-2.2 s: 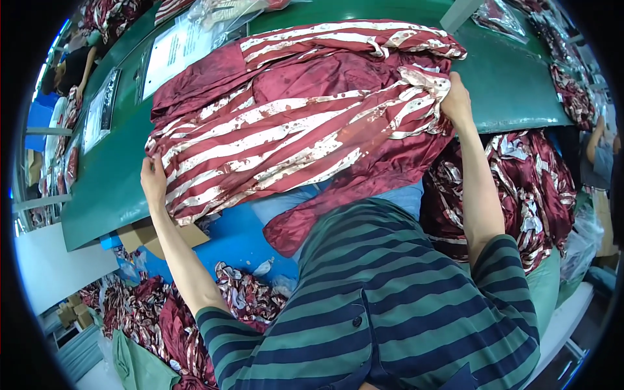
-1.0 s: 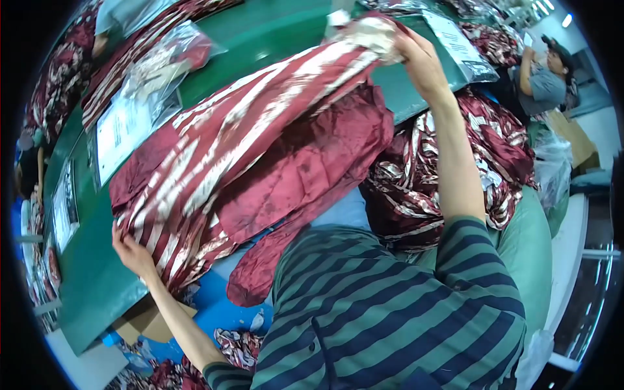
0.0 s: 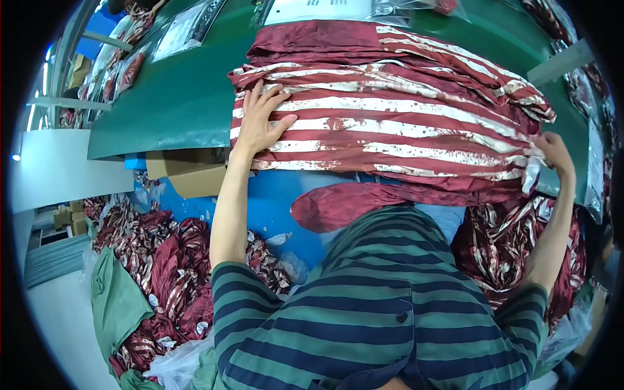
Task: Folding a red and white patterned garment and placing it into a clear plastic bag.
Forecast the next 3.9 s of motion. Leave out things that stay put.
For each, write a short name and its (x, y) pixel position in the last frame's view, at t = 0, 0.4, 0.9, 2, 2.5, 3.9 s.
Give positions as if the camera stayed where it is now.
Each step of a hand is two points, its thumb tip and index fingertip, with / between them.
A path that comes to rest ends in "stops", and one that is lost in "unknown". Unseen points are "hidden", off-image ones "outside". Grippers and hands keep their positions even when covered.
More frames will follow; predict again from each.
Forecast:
red and white striped garment: (380, 117) (378, 110) (387, 122) (421, 141) (401, 111) (383, 105)
left hand: (292, 113)/(286, 93) (276, 86)/(270, 72) (298, 87)/(295, 67) (186, 172)/(182, 172) (245, 92)/(250, 74) (254, 154)/(264, 135)
right hand: (539, 144)/(538, 146) (509, 131)/(509, 120) (516, 142)/(517, 127) (543, 178)/(538, 175) (514, 147)/(522, 135) (485, 173)/(475, 156)

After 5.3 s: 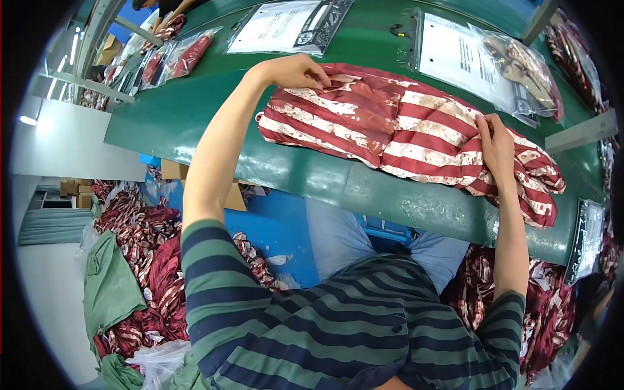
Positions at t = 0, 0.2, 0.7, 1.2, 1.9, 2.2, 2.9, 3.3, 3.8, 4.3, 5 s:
red and white striped garment: (400, 127) (401, 126) (405, 128) (417, 132) (397, 168) (408, 171) (393, 166) (362, 162) (385, 159) (392, 152) (388, 164)
left hand: (316, 80)/(320, 77) (304, 88)/(305, 88) (289, 63)/(281, 72) (268, 104)/(264, 112) (234, 137)/(232, 135) (245, 124)/(235, 115) (349, 132)/(347, 116) (251, 120)/(233, 118) (233, 151)/(240, 143) (214, 149)/(214, 141) (395, 180)/(389, 159)
right hand: (480, 122)/(483, 125) (482, 121)/(485, 128) (482, 121)/(488, 128) (479, 125)/(486, 131) (448, 139)/(455, 145) (472, 162)/(480, 164) (514, 208)/(516, 210) (415, 181)/(404, 156) (368, 173)/(373, 143) (365, 162)/(370, 136) (537, 170)/(536, 188)

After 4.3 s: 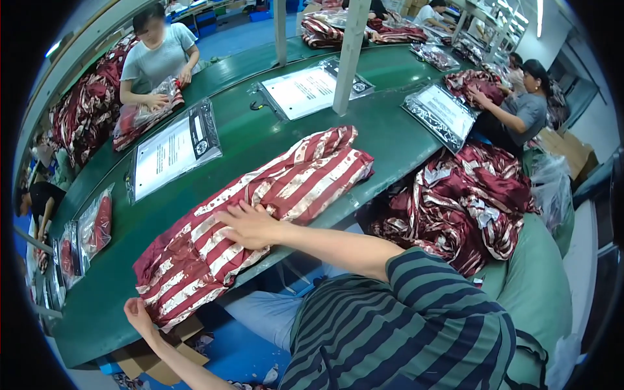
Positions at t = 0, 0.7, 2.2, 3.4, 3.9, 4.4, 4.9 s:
red and white striped garment: (253, 214) (252, 222) (192, 261) (189, 274) (190, 268) (190, 274) (175, 271)
left hand: (139, 297)/(136, 292) (255, 223)/(244, 215) (234, 275)/(225, 270) (159, 316)/(153, 320) (137, 276)/(141, 281) (164, 308)/(170, 309) (280, 315)/(272, 298)
right hand: (230, 228)/(224, 211) (347, 128)/(366, 139) (157, 219)/(158, 207) (144, 244)/(146, 230) (140, 249)/(146, 235) (148, 247)/(162, 235) (198, 324)/(191, 318)

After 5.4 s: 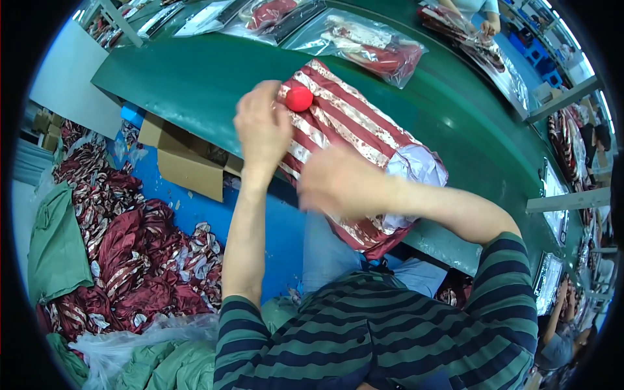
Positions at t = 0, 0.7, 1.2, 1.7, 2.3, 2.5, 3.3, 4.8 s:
red and white striped garment: (356, 151) (338, 164) (337, 162) (351, 159) (345, 147) (345, 146) (345, 146) (343, 164)
clear bag with red and cream mask: (270, 14) (270, 14) (270, 14) (270, 14) (270, 14) (270, 14) outside (337, 145)
left hand: (294, 111)/(291, 94) (272, 140)/(277, 155) (273, 135)/(279, 140) (294, 126)/(273, 112) (323, 122)/(299, 109) (326, 121)/(302, 110) (297, 102)/(297, 99) (267, 136)/(264, 155)
right hand: (311, 193)/(313, 181) (339, 79)/(358, 90) (346, 84)/(370, 87) (337, 81)/(344, 64) (322, 88)/(319, 77) (322, 59)/(319, 47) outside (299, 95)/(324, 83)

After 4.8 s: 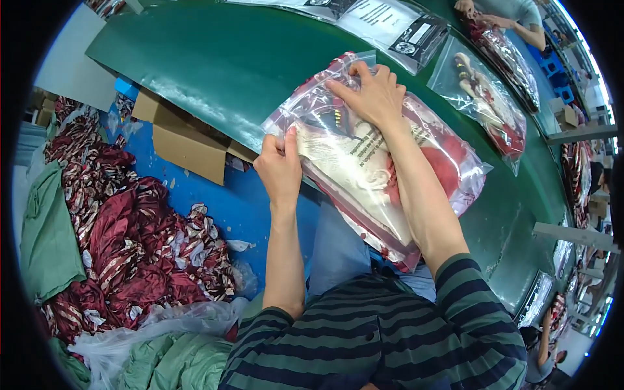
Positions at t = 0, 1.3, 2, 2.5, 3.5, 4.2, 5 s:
red and white striped garment: (371, 171) (370, 160) (385, 157) (383, 153) (370, 129) (373, 148) (290, 108)
clear bag with red and cream mask: (380, 161) (393, 154) (415, 144) (414, 139) (409, 131) (386, 138) (301, 98)
clear packaging bag with printed insert: (297, 5) (297, 5) (313, 3) (230, 18) (253, 88) (263, 77) (239, 58)
left hand: (291, 132)/(286, 153) (303, 103)/(303, 106) (274, 15)/(277, 8) (224, 27)/(220, 32) (298, 125)/(295, 114) (280, 78)/(283, 74) (253, 107)/(241, 96)
right hand: (330, 86)/(357, 76) (309, 108)/(320, 92) (363, 112)/(367, 97) (357, 101)/(362, 86) (357, 72)/(355, 57) (323, 113)/(314, 98) (235, 59)/(235, 51)

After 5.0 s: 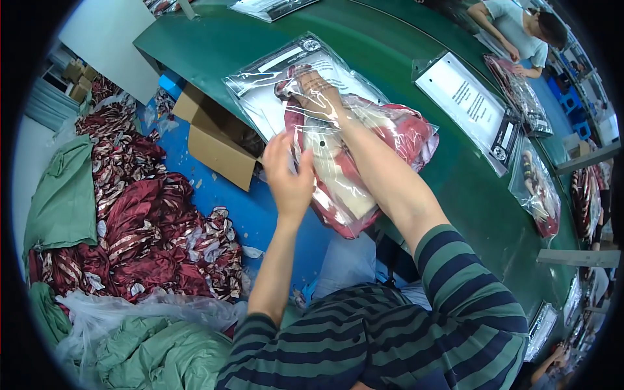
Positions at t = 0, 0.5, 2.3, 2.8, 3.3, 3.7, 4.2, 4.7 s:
red and white striped garment: (346, 156) (355, 151) (370, 122) (332, 116) (340, 133) (336, 131) (340, 123) (348, 114)
clear bag with red and cream mask: (361, 151) (368, 148) (380, 120) (331, 111) (334, 125) (335, 123) (337, 115) (346, 111)
clear packaging bag with printed insert: (307, 97) (308, 107) (335, 79) (308, 94) (310, 104) (310, 101) (328, 95) (336, 90)
left hand: (312, 156)/(302, 139) (321, 185)/(327, 177) (337, 127)/(341, 101) (367, 101)/(368, 83) (381, 100)/(385, 83) (386, 106)/(392, 89) (378, 122)/(380, 101) (362, 143)/(365, 122)
right hand: (298, 90)/(300, 81) (305, 83)/(313, 78) (312, 62)/(322, 62) (290, 82)/(296, 69) (302, 72)/(310, 60) (312, 66)/(322, 56) (327, 61)/(339, 52) (333, 54)/(349, 49)

